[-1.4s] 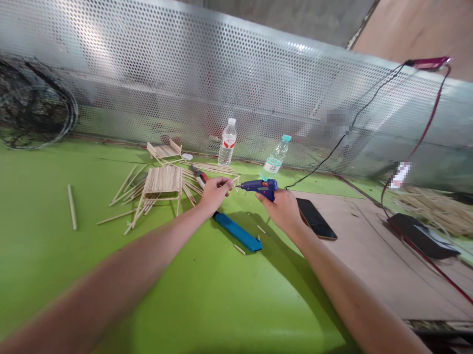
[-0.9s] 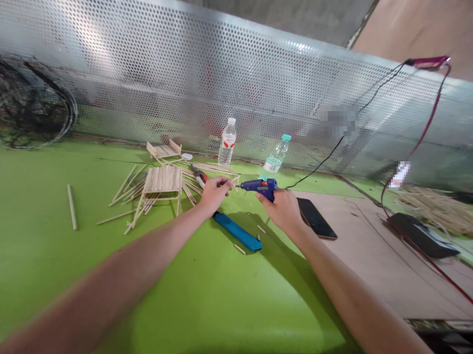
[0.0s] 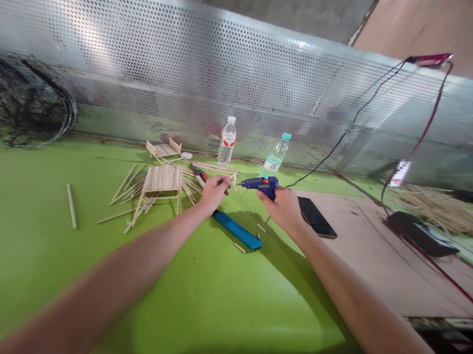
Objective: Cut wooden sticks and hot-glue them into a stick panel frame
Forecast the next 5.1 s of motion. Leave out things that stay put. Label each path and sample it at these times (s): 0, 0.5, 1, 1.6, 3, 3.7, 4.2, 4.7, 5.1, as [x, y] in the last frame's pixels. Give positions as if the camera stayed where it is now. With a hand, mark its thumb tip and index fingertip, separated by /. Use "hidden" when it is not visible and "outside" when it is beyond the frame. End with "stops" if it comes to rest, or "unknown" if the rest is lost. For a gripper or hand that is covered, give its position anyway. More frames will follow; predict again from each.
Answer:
blue hot glue gun: [263, 184] [262, 184] [263, 185] [275, 179] [269, 182] [269, 185] [269, 184] [271, 182] [271, 178]
small glued wooden stick piece: [234, 179] [234, 180] [236, 180] [235, 180] [225, 172] [133, 159] [143, 167] [147, 171] [162, 165]
left hand: [230, 179]/[231, 184] [232, 179]/[233, 187] [233, 180]/[234, 186] [232, 180]/[232, 185] [224, 171]/[224, 175] [133, 157]/[135, 162] [144, 165]/[145, 169] [147, 171]/[148, 174] [160, 165]/[160, 171]
right hand: [259, 192]/[266, 198] [258, 192]/[264, 199] [259, 192]/[264, 195] [272, 187]/[276, 186] [268, 188]/[270, 186] [267, 188]/[268, 191] [265, 189]/[270, 193] [267, 187]/[271, 189] [264, 184]/[266, 186]

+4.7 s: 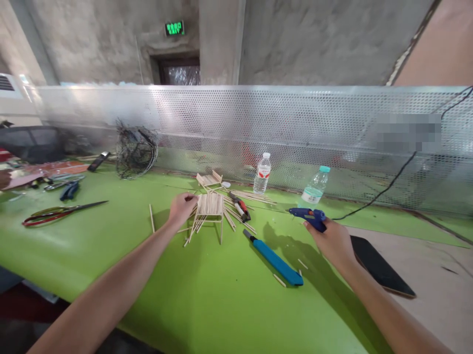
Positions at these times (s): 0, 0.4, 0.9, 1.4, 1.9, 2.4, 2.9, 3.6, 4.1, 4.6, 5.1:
blue hot glue gun: [310, 216] [309, 213] [287, 224] [285, 233] [289, 231] [288, 233] [288, 234] [288, 236] [290, 231] [292, 233] [291, 236]
small glued wooden stick piece: [199, 200] [212, 196] [240, 219] [243, 223] stops
left hand: [199, 199]/[199, 202] [210, 196]/[210, 200] [240, 218]/[236, 227] [242, 221]/[239, 230] stops
right hand: [306, 222]/[310, 224] [301, 218]/[304, 220] [275, 229]/[274, 231] [269, 233]/[273, 233] [284, 234]/[287, 240] [283, 235]/[290, 243] [282, 235]/[288, 243] [280, 236]/[287, 245] [277, 232]/[281, 235] [280, 235]/[290, 244] [284, 237]/[297, 248]

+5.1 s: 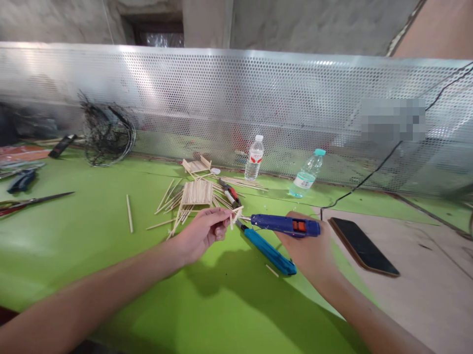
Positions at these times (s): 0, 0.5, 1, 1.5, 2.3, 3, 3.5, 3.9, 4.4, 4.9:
blue hot glue gun: [286, 225] [285, 222] [290, 218] [283, 226] [292, 223] [295, 208] [287, 218] [285, 218] [287, 215] [297, 206]
small glued wooden stick piece: [236, 214] [235, 213] [235, 214] [237, 216] [238, 218] [234, 215] [234, 216] [234, 215] [235, 216] [180, 177]
left hand: [233, 214]/[230, 221] [231, 212]/[230, 220] [231, 212]/[230, 220] [233, 214]/[229, 221] [234, 216]/[232, 223] [231, 212]/[228, 219] [232, 213]/[230, 221] [231, 213]/[229, 219] [231, 214]/[230, 221] [177, 178]/[178, 182]
right hand: [278, 226]/[293, 237] [273, 224]/[282, 233] [273, 219]/[279, 223] [278, 226]/[290, 238] [283, 222]/[299, 236] [281, 210]/[283, 212] [273, 221]/[277, 222] [270, 221]/[274, 221] [274, 218]/[276, 220] [292, 210]/[297, 206]

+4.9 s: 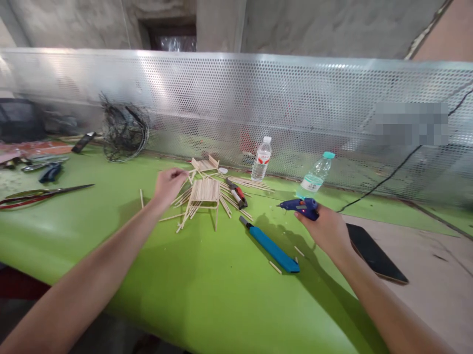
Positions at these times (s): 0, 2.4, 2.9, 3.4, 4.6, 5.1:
blue hot glue gun: [302, 206] [280, 190] stops
small glued wooden stick piece: [190, 175] [191, 176] [212, 182] [215, 188] [218, 188] [220, 189]
wooden stick panel frame with legs: [205, 193] [195, 185] [224, 192] [228, 198] [231, 200] [232, 202]
left hand: [188, 176]/[189, 179] [190, 176]/[192, 180] [209, 184]/[210, 189] [215, 188]/[215, 193] stops
right hand: [298, 211]/[303, 208] [211, 186]/[215, 184] [234, 190]/[247, 182] [238, 198]/[253, 190] stops

